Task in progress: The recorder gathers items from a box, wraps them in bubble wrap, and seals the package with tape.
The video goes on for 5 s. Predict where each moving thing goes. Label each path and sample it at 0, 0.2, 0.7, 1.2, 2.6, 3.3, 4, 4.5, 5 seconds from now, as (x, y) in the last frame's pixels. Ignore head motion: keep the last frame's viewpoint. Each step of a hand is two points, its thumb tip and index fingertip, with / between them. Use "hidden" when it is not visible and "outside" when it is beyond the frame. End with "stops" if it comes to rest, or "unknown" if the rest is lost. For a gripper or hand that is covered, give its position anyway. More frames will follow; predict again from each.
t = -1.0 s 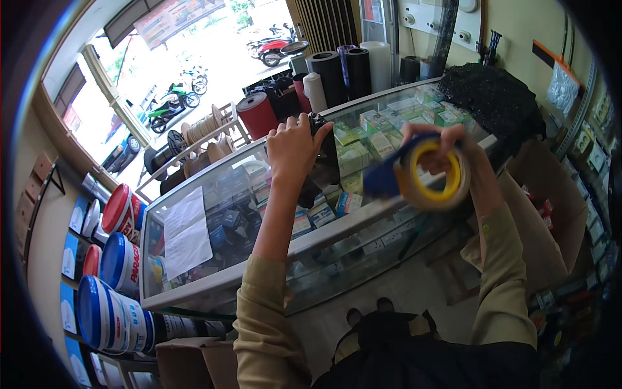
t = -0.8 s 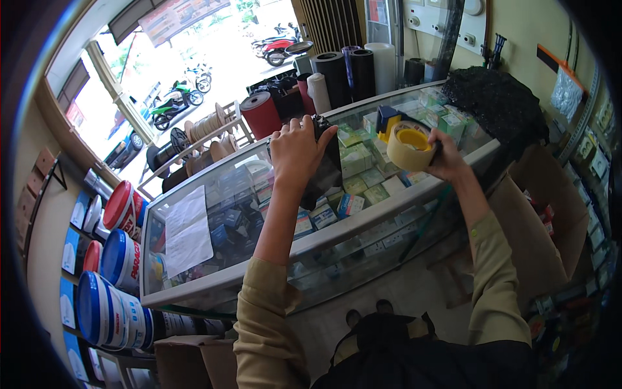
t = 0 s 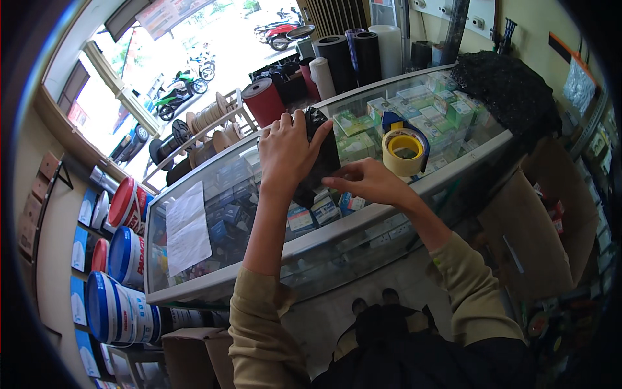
black plastic-wrapped rectangular package: (320, 160) (319, 161) (317, 162) (315, 161) (310, 183) (320, 184) (349, 148) (345, 147) (339, 175)
left hand: (329, 125)/(297, 122) (330, 125)/(298, 123) (329, 125)/(298, 123) (328, 126)/(295, 122) (296, 232)/(277, 188) (280, 173)/(279, 168) (310, 145)/(309, 144) (290, 155)/(290, 136) (275, 186)/(297, 168)
right hand: (329, 180)/(338, 187) (325, 183)/(329, 191) (326, 185)/(332, 190) (320, 180)/(338, 177) (329, 198)/(335, 174) (358, 148)/(359, 137) (373, 124)/(366, 119) (367, 141)/(372, 102) (358, 176)/(354, 149)

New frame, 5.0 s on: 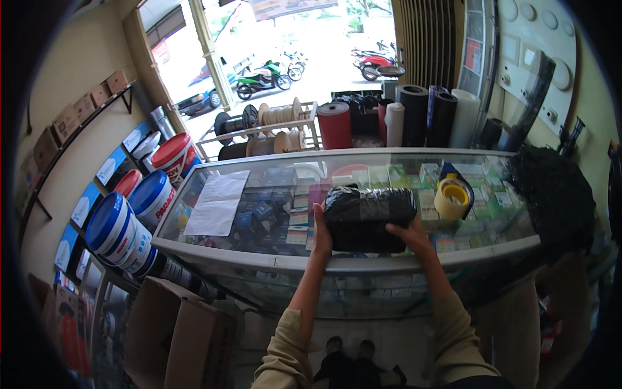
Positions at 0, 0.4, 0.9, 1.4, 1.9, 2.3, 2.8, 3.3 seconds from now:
black plastic-wrapped rectangular package: (369, 219) (355, 221) (219, 294) (169, 329) (172, 311) (179, 343) (193, 367) (197, 362)
left hand: (312, 204)/(338, 197) (303, 202)/(332, 209) (166, 288)/(192, 266) (141, 336)/(161, 329) (152, 319)/(169, 320) (168, 350)/(182, 358) (181, 370)/(194, 374) (194, 368)/(196, 369)
right hand: (384, 227)/(392, 202) (402, 185)/(373, 199) (239, 238)/(223, 256) (167, 291)/(167, 306) (167, 287)/(176, 291) (173, 337)/(180, 321) (193, 363)/(196, 347) (194, 350)/(191, 345)

